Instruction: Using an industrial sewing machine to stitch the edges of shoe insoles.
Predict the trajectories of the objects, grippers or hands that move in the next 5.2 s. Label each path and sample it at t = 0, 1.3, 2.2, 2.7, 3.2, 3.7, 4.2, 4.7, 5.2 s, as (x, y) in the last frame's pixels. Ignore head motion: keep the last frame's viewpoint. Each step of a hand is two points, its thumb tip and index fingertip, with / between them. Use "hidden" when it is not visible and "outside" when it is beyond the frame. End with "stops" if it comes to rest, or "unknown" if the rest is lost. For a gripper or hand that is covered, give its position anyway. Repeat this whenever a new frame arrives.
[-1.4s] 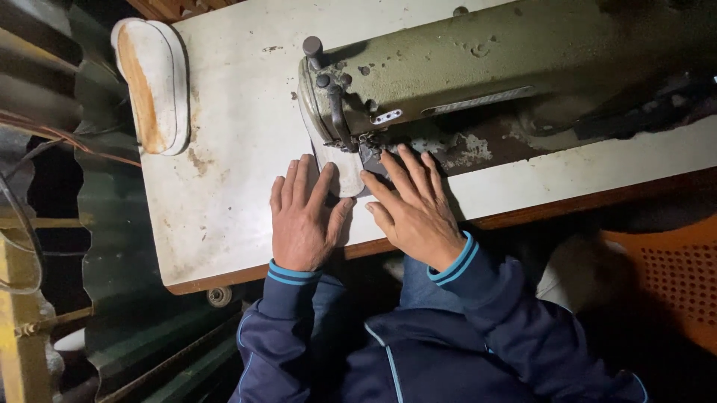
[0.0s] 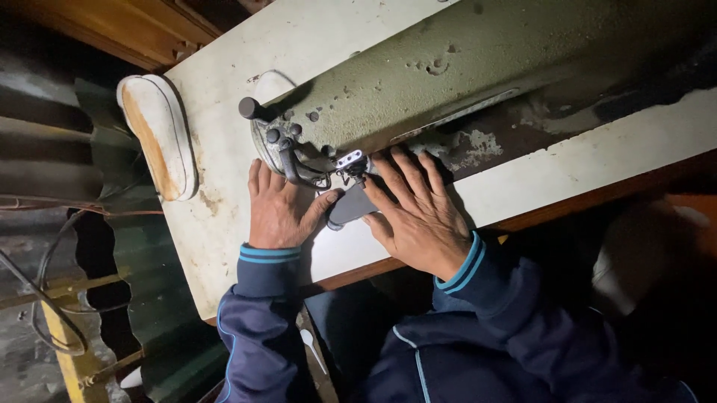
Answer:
white shoe insole with blue markings: (289, 151) (319, 220) (336, 221) (334, 210) (336, 201) (332, 194) (331, 188) (327, 182) (329, 176)
left hand: (331, 200)/(308, 162) (348, 259)/(318, 228) (368, 288)/(337, 259) (360, 281)/(334, 256) (361, 272)/(342, 249) (367, 261)/(349, 240) (367, 249)/(350, 231) (350, 235)/(339, 214) (320, 172)/(314, 144)

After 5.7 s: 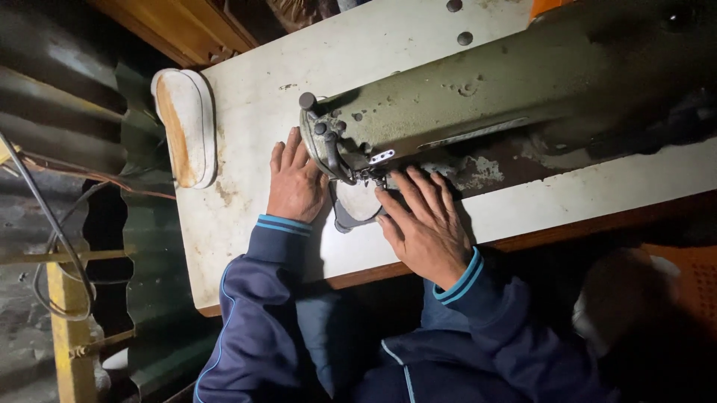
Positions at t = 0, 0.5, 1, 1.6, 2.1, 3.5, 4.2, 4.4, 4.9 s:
white shoe insole with blue markings: (342, 176) (336, 166) (301, 183) (367, 230) (369, 226) (364, 212) (357, 198) (354, 193) (350, 174)
left hand: (332, 169)/(327, 144) (326, 161)/(327, 135) (320, 196)/(307, 173) (396, 298)/(377, 265) (393, 281)/(382, 258) (376, 257)/(364, 231) (365, 242)/(357, 214) (343, 218)/(341, 190) (326, 170)/(328, 151)

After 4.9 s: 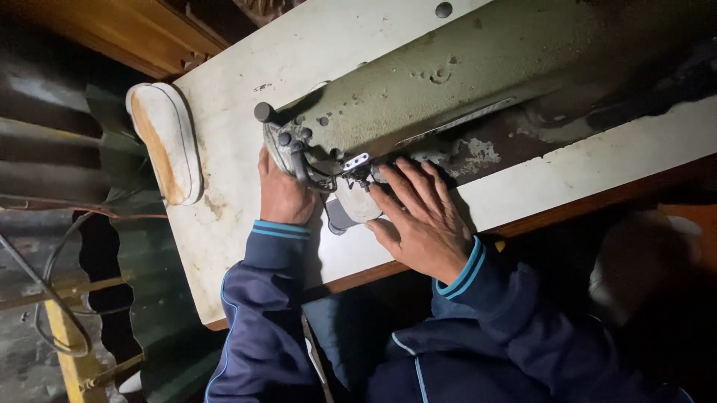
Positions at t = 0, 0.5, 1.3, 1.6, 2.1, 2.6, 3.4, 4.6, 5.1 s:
white shoe insole with blue markings: (336, 174) (338, 157) (329, 133) (310, 128) (279, 196) (325, 235) (354, 226) (341, 199) (337, 191)
left hand: (313, 170)/(313, 150) (316, 160)/(311, 131) (298, 111)/(298, 104) (282, 130)/(277, 111) (283, 227)/(239, 190) (331, 280)/(306, 252) (378, 298)/(365, 282) (364, 246)/(363, 229) (362, 231)/(351, 213)

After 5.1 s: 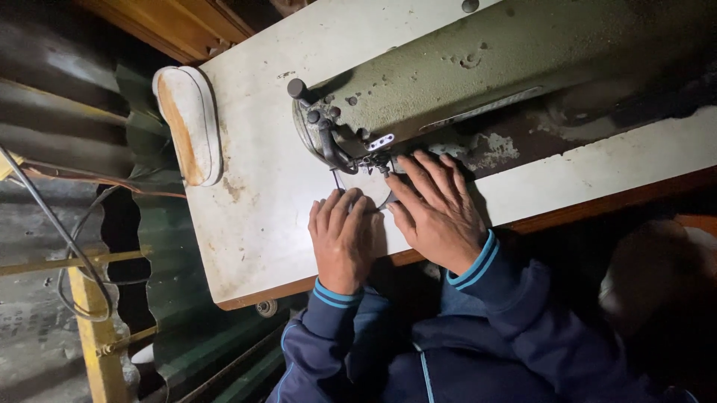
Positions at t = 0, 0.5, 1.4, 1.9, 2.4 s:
white shoe insole with blue markings: (354, 176) (342, 142) (316, 194) (321, 181) (318, 159)
left hand: (376, 217)/(366, 199) (326, 175)/(335, 158) (349, 203)/(338, 184) (347, 200)/(332, 177) (339, 186)/(312, 164)

